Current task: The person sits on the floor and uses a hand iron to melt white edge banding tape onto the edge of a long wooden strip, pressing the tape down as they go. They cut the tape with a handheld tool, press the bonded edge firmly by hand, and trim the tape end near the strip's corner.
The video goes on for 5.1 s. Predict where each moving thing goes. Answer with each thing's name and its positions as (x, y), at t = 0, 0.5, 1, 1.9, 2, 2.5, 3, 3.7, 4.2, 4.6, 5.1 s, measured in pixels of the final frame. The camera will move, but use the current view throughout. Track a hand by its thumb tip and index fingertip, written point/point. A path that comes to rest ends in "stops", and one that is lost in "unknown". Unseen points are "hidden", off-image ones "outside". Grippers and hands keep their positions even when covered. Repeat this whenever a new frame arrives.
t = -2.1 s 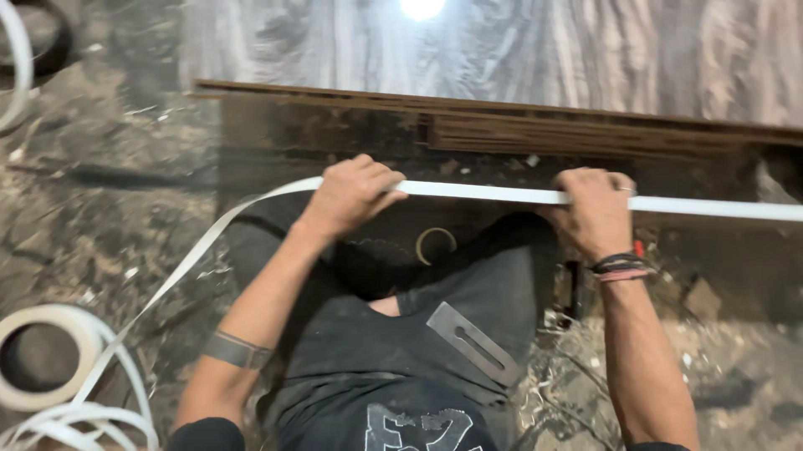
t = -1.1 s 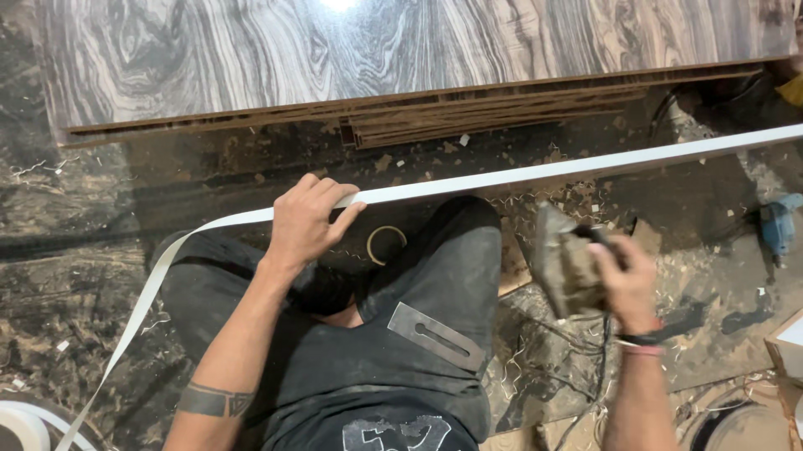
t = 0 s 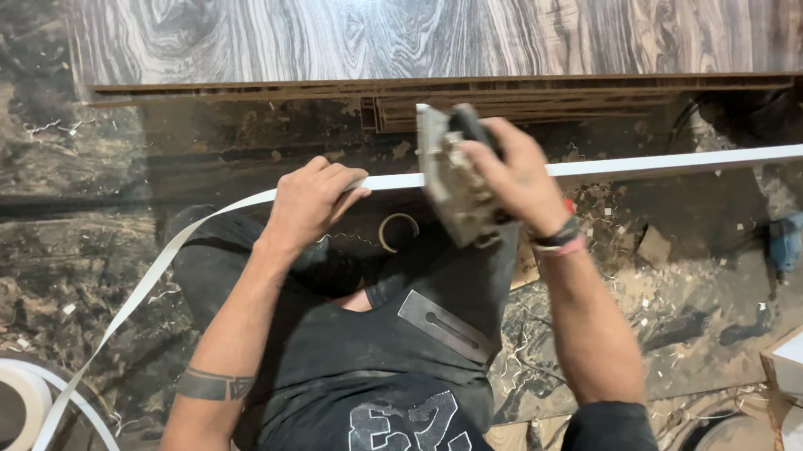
long wooden panel with white-banded edge: (577, 172) (556, 173) (535, 178) (510, 172) (509, 172) (493, 179) (493, 179) (473, 172) (483, 172) (533, 172) (547, 168)
metal hand iron with black handle: (457, 175) (624, 162) (397, 179) (300, 192) (297, 191) (307, 190) (309, 185) (530, 163) (546, 161) (421, 171) (440, 168)
white edge banding tape: (151, 278) (153, 290) (138, 301) (141, 286) (140, 289) (157, 308) (161, 252) stops
left hand: (365, 194)/(361, 178) (356, 195)/(349, 179) (349, 193)/(341, 180) (322, 173)/(320, 173) (320, 173)/(319, 172) (313, 179)/(310, 165) (284, 193)/(277, 161) (326, 184)/(322, 164) (346, 182)/(342, 159) (332, 185)/(327, 165) (328, 187)/(322, 165)
right hand: (467, 149)/(470, 133) (657, 123)/(655, 130) (427, 140)/(434, 131) (348, 134)/(366, 134) (348, 133)/(366, 134) (348, 135)/(366, 134) (344, 137)/(357, 130) (566, 122)/(572, 132) (581, 125)/(585, 135) (437, 134)/(446, 123) (456, 134)/(470, 125)

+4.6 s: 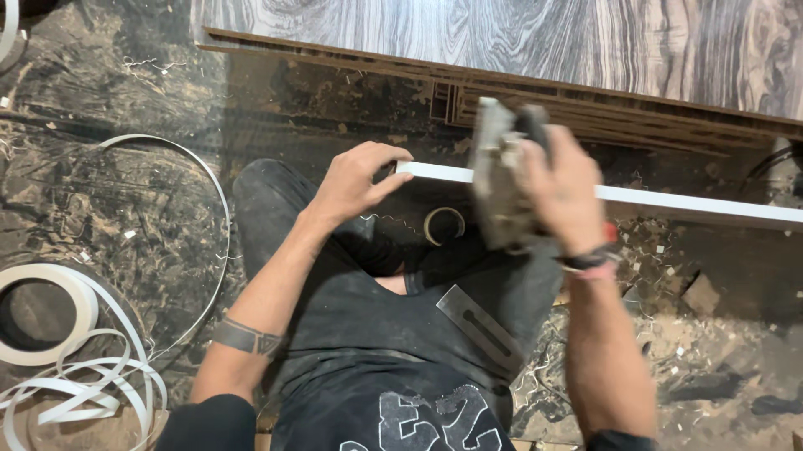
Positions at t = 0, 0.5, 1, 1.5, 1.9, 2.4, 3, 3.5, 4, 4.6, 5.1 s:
long wooden panel with white-banded edge: (621, 198) (639, 197) (697, 199) (668, 192) (617, 189) (598, 188) (603, 187) (612, 197) (556, 185) (438, 169) (441, 158)
metal hand iron with black handle: (508, 175) (525, 177) (615, 285) (582, 279) stops
left hand: (405, 176)/(404, 155) (402, 176)/(401, 154) (398, 172)/(399, 156) (396, 173)/(397, 157) (403, 166)/(405, 150) (387, 132)/(401, 126) (579, 151)/(547, 98) (487, 149)/(449, 140) (377, 126)/(347, 133) (265, 84)/(245, 94) (421, 140)/(421, 136)
right hand: (526, 143)/(534, 135) (544, 147)/(558, 141) (640, 269)/(643, 269) (650, 225)/(662, 226) (511, 150)/(516, 118) (394, 119)/(399, 92) (641, 158)/(625, 160) (635, 182)/(635, 164) (566, 203)/(586, 184) (587, 176)/(599, 153) (535, 158)/(548, 137)

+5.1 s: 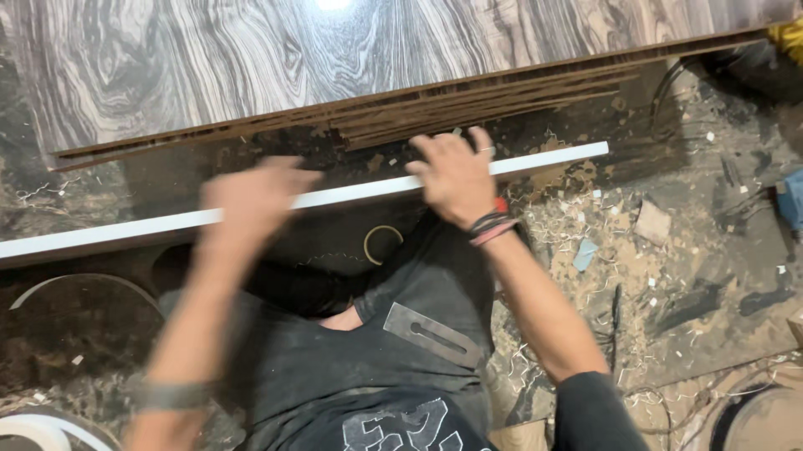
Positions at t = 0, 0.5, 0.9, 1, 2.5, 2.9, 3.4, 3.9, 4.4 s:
long wooden panel with white-banded edge: (314, 200) (294, 211) (315, 212) (315, 211) (343, 206) (345, 205) stops
flat slotted metal blade: (433, 335) (433, 335) (434, 338) (431, 336) (526, 216) (545, 193) (538, 197) stops
left hand: (299, 186)/(302, 180) (393, 199)/(380, 180) (401, 347)/(398, 313) (398, 339)/(391, 314) (443, 196)/(468, 166) stops
right hand: (413, 166)/(419, 142) (599, 95)/(583, 87) (585, 154)/(593, 131) (589, 153)/(594, 129) (552, 205)/(533, 196) (529, 188)/(567, 178) (572, 180)/(579, 181) (577, 177)/(582, 174) (565, 184)/(562, 178)

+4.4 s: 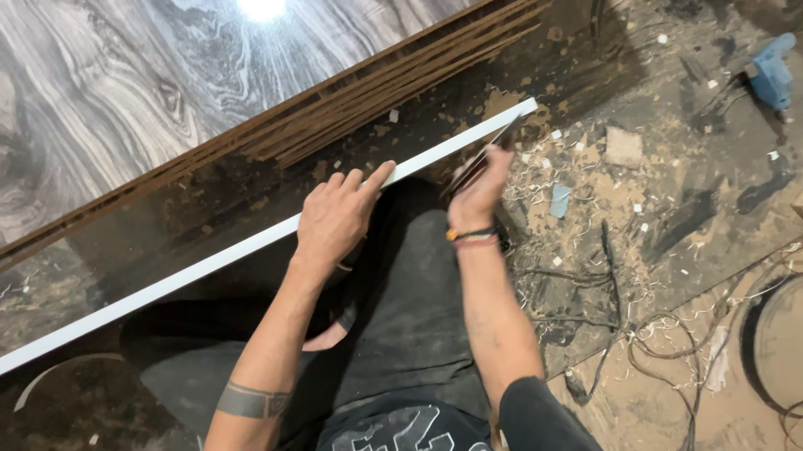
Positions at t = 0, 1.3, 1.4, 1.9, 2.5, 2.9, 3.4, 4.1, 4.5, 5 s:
long wooden panel with white-banded edge: (270, 238) (242, 246) (242, 246) (233, 251) (257, 247) (289, 232) (228, 263) (266, 235) (218, 265) (250, 246)
flat slotted metal blade: (481, 160) (412, 178) (397, 175) (347, 193) (308, 173) (288, 167) (385, 129) (407, 87) (389, 149) (457, 107)
left hand: (373, 194)/(389, 160) (410, 174)/(410, 149) (399, 170)/(401, 142) (373, 191)/(360, 147) (326, 174)/(350, 163) (343, 185)/(350, 180) (457, 138)/(452, 131) (414, 96)/(423, 71) (238, 267)/(189, 207) (280, 249)/(250, 242)
right hand: (501, 143)/(502, 136) (411, 196)/(427, 166) (430, 194)/(431, 172) (528, 82)/(521, 70) (531, 92)/(520, 86) (534, 92)/(521, 93) (537, 91)/(520, 91) (498, 111)/(525, 77) (398, 105)/(398, 95) (458, 126)/(440, 134)

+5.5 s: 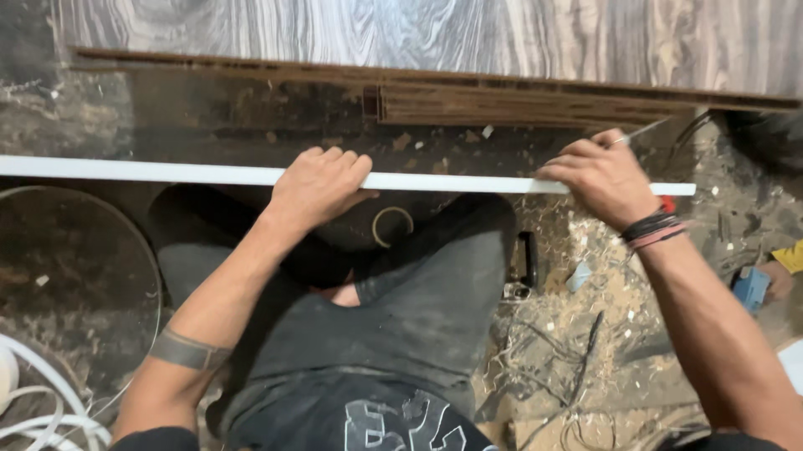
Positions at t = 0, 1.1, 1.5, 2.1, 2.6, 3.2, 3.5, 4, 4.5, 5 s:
long wooden panel with white-banded edge: (345, 182) (295, 190) (276, 184) (211, 182) (392, 193) (407, 184) (354, 183) (322, 178) outside outside
flat slotted metal blade: (602, 148) (564, 163) (559, 158) (510, 143) (634, 144) (534, 149) (507, 138) (480, 137) (117, 73) (103, 83)
left hand: (371, 198)/(353, 178) (364, 195)/(348, 175) (327, 192)/(302, 173) (236, 185)/(192, 161) (402, 198)/(387, 176) (386, 200)/(367, 178) (286, 185)/(262, 159) (180, 170)/(42, 135) (178, 164)/(29, 120) (159, 151)/(23, 123)
right hand: (565, 177)/(542, 174) (525, 178)/(505, 172) (515, 176)/(493, 169) (469, 177)/(446, 166) (584, 182)/(561, 174) (486, 187)/(461, 178) (475, 174)/(451, 168) (434, 170)/(407, 159) (82, 139)/(72, 135) (76, 141)/(71, 136)

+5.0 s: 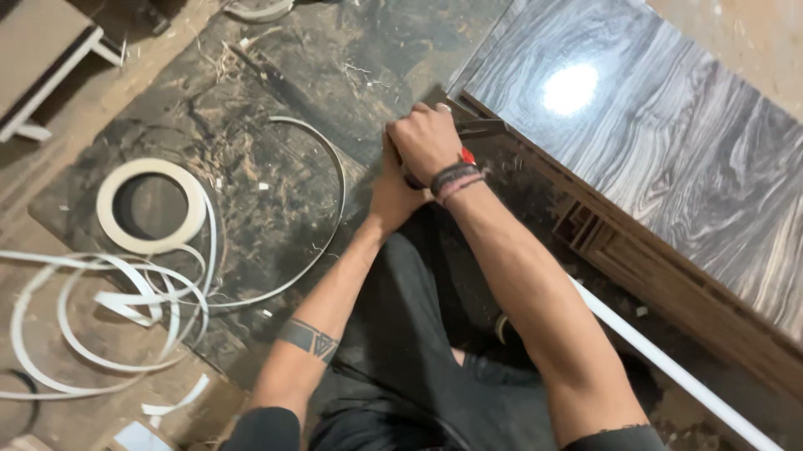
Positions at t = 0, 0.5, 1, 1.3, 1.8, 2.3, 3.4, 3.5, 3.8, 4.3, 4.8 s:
long wooden panel with white-banded edge: (602, 313) (771, 377) outside outside outside outside outside outside outside outside hidden
flat slotted metal blade: (467, 129) (596, 271) (678, 364) (696, 417) (557, 433) (565, 441) stops
wood-grain laminated panel with bare edge: (659, 150) (659, 150) (659, 150) (659, 150) (659, 150) (659, 150) (721, 216) (736, 211) (730, 221) (673, 232) (614, 292)
left hand: (451, 183)/(390, 114) (470, 204)/(452, 169) (649, 341)/(661, 314) (731, 368)/(724, 339) (557, 299)/(563, 281) (537, 223)/(565, 198) (550, 150)/(598, 137) (566, 99)/(623, 92) (543, 116)/(606, 108) (520, 238)/(550, 176) (530, 246)/(577, 213)
right hand: (405, 142)/(405, 137) (601, 268)/(603, 253) (693, 365)/(700, 352) (721, 419)/(723, 406) (552, 405)/(558, 396) (672, 279)/(731, 231) (791, 318)/(782, 278) outside (773, 312)/(771, 269) (592, 305)/(626, 256) (654, 295)/(713, 278)

